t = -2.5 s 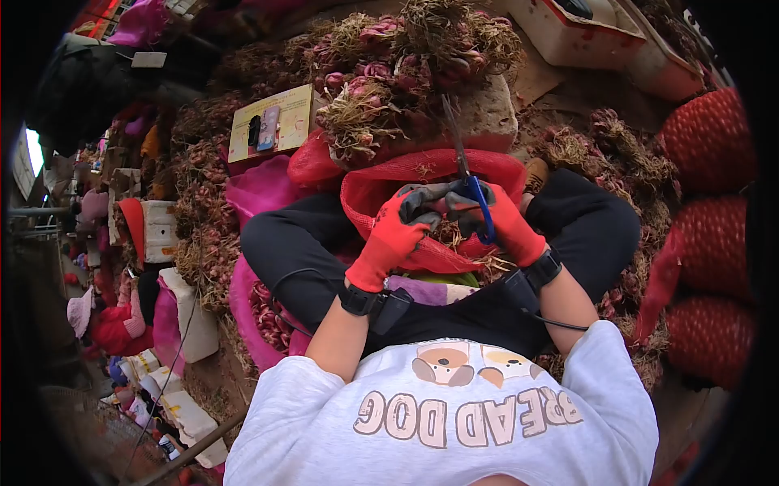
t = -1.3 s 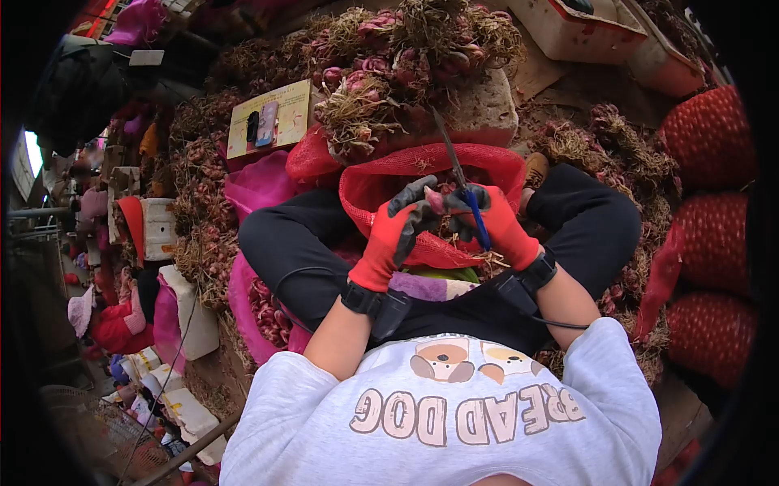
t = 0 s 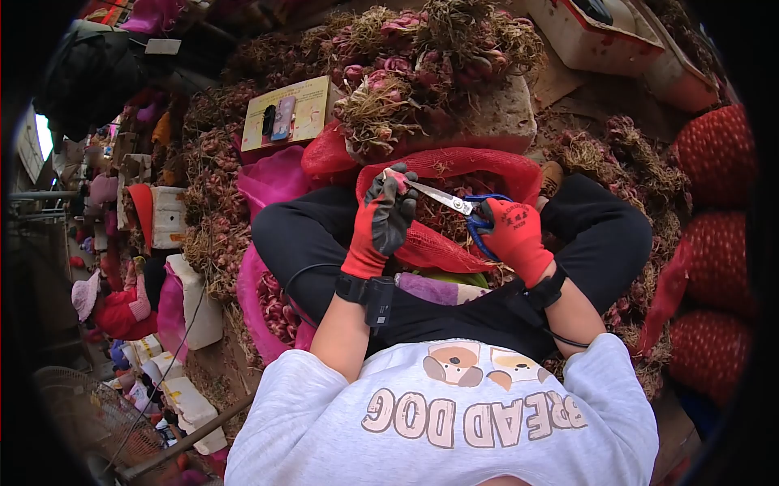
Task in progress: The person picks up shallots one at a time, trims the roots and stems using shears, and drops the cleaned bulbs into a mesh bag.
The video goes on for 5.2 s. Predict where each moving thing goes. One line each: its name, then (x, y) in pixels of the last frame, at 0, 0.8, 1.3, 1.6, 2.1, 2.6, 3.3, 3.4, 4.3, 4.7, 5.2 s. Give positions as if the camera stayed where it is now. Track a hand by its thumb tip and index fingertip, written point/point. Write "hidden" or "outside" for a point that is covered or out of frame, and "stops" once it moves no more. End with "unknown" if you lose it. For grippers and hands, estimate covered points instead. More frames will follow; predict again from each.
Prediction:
blue-handled shears: (463, 205) (469, 189) (451, 203) (476, 184) (462, 200) (466, 200) (472, 194) (466, 202) (475, 199) (481, 183) (480, 179)
small pink shallot: (396, 181) (430, 195) (443, 214) (446, 202) (452, 210) (458, 212) (426, 186) (404, 178) (421, 182) (454, 201) (462, 200)
left hand: (386, 180)/(398, 166) (425, 198)/(436, 192) (446, 231)/(452, 221) (439, 202)/(453, 195) (445, 211)/(451, 196) (450, 230)/(457, 207) (425, 198)/(425, 181) (405, 186)/(401, 171) (414, 194)/(414, 170) (443, 211)/(447, 194) (452, 213)/(458, 197)
right hand: (477, 224)/(484, 212) (461, 219)/(460, 198) (470, 220)/(474, 201) (472, 206)/(470, 190) (461, 216)/(460, 205) (468, 218)/(467, 205) (472, 210)/(476, 203) (468, 217)/(473, 209) (472, 212)/(482, 211) (470, 208)/(467, 203) (473, 203)/(473, 195)

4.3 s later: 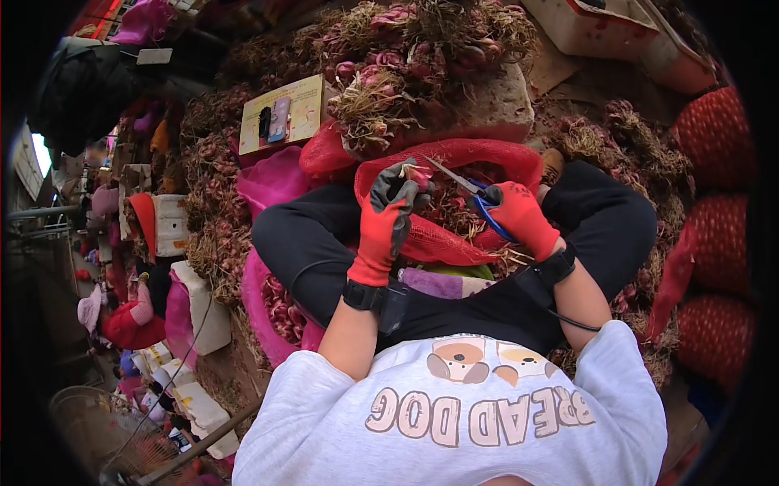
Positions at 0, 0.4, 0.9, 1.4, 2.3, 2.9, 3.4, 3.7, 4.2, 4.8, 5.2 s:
blue-handled shears: (475, 191) (479, 174) (478, 170) (475, 171) (457, 203) (458, 201) (464, 186) (466, 184) (465, 187) (465, 195) (468, 200)
small pink shallot: (417, 176) (453, 193) (461, 192) (459, 199) (438, 208) (442, 203) (441, 201) (450, 202) (427, 196) (398, 187) (405, 192)
left hand: (411, 188)/(410, 164) (442, 204)/(446, 186) (451, 205)/(456, 190) (447, 201)/(457, 193) (438, 222)/(444, 202) (433, 214)/(437, 193) (432, 208)/(438, 189) (453, 212)/(451, 188) (409, 197)/(424, 183) (382, 189)/(396, 175) (387, 195)/(398, 183)
right hand: (472, 204)/(482, 202) (469, 200)/(466, 195) (472, 195)/(472, 187) (471, 190)/(477, 184) (457, 221)/(457, 209) (463, 216)/(461, 207) (454, 208)/(455, 199) (462, 207)/(461, 197) (468, 206)/(475, 190) (481, 213)/(487, 191) (476, 213)/(482, 199)

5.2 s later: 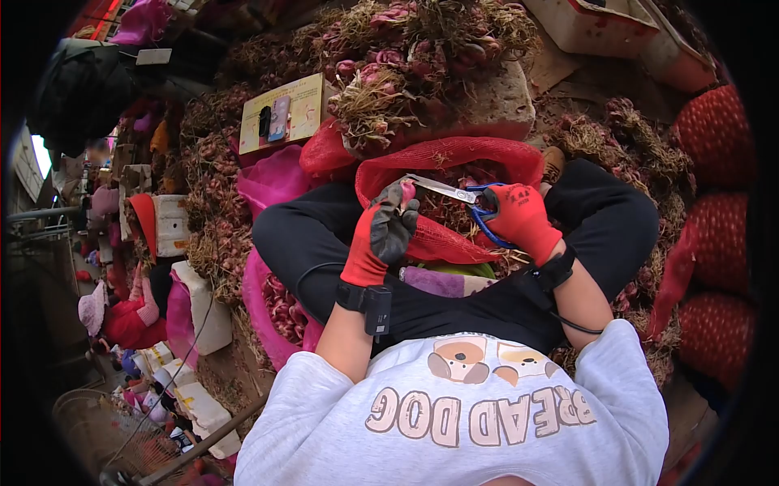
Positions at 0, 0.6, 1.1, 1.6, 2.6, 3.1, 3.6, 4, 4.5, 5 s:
blue-handled shears: (470, 198) (449, 202) (481, 171) (485, 167) (459, 195) (467, 190) (462, 200) (468, 204) (477, 188) (476, 133)
small pink shallot: (407, 191) (431, 213) (447, 199) (454, 201) (406, 191) (408, 186) (400, 184) (403, 191) hidden hidden
left hand: (388, 194)/(399, 181) (438, 222)/(446, 206) (442, 204)/(449, 187) (454, 212)/(448, 187) (389, 193)/(404, 180) (392, 183)/(402, 171) (387, 187)/(410, 170) (393, 190)/(406, 178) (264, 306)/(268, 307) (289, 145)/(280, 129)
right hand: (477, 211)/(484, 198) (461, 221)/(455, 196) (472, 195)/(469, 183) (474, 199)/(467, 198) (461, 219)/(474, 195) (468, 212)/(485, 192) (460, 221)/(478, 202) (473, 221)/(486, 206) (496, 213)/(503, 193) (487, 162)/(502, 147)

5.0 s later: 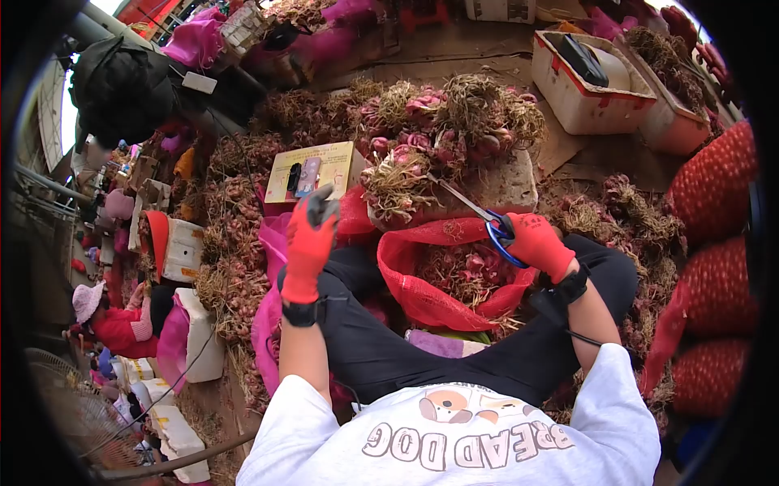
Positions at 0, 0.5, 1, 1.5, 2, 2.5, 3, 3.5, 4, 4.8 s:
blue-handled shears: (486, 216) (509, 209) (516, 192) (479, 227) (472, 239) (490, 221) (472, 237) (493, 221) (485, 228) (483, 226)
pink shallot with dry roots: hidden (413, 129) (411, 128) (464, 265) (463, 265) (465, 268) (456, 267) (457, 265) stops
left hand: (335, 208)/(328, 193) (424, 138)/(412, 128) (394, 122)/(397, 121) (465, 266)/(467, 251) (463, 267)/(466, 262) (459, 282)/(466, 255) (457, 267)/(460, 255) (456, 266)/(469, 262) (453, 259)/(451, 239) (464, 270)/(457, 248)
right hand: (492, 241)/(506, 229) (514, 236)/(528, 215) (512, 215)/(521, 205) (473, 252)/(475, 243) (469, 261)/(469, 246) (479, 252)/(476, 242) (474, 263)/(471, 257) (489, 237)/(489, 235) (478, 260)/(474, 241) (476, 255)/(472, 247)

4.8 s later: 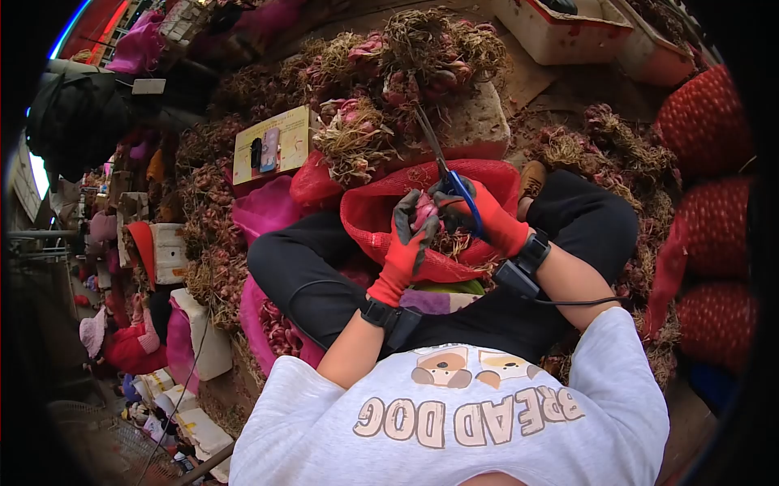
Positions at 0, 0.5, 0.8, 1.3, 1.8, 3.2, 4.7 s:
blue-handled shears: (444, 169) (447, 171) (436, 210) (440, 212) (443, 214) (448, 213) (452, 215)
pink shallot with dry roots: (425, 211) (406, 210) (380, 197) (389, 203) (402, 208) (385, 204) (392, 201)
left hand: (432, 220)/(421, 196) (382, 201)/(418, 198) (383, 194)/(393, 185) (380, 199)/(404, 195) (391, 206)/(410, 198) (403, 220)/(385, 194) (418, 216)/(387, 186)
right hand: (440, 203)/(436, 194) (442, 199)/(448, 189) (439, 238)/(451, 211) (434, 248)/(457, 217) (446, 234)/(457, 219) (454, 239)/(467, 216) (454, 233)/(470, 220)

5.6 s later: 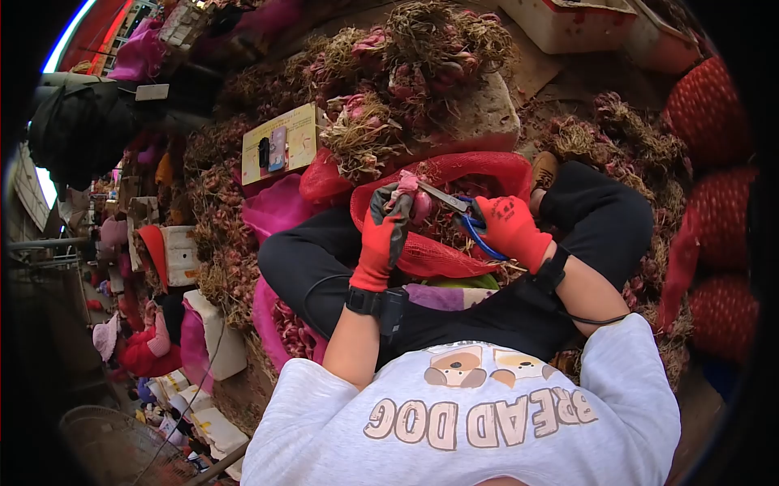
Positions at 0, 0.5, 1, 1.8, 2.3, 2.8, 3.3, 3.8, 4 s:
blue-handled shears: (460, 205) (461, 172) (458, 182) (473, 171) (456, 194) (456, 205) (455, 195) (452, 195) (447, 199)
pink shallot with dry roots: (415, 198) (440, 212) (443, 215) (403, 182) (383, 180) (388, 181) (384, 182) (380, 187) (390, 191)
left hand: (400, 207)/(399, 190) (449, 220)/(439, 192) (432, 199)/(463, 209) (400, 197)/(394, 168) (391, 198)/(363, 166) (390, 201)/(368, 169) (395, 195)/(367, 165) (363, 178)/(391, 172) (375, 178)/(399, 172)
right hand: (461, 227)/(478, 210) (450, 199)/(455, 189) (457, 212)/(456, 197) (469, 203)/(483, 181) (468, 223)/(476, 199) (456, 229)/(464, 218) (457, 217)/(474, 201) (451, 223)/(462, 195) (459, 221)/(464, 189)

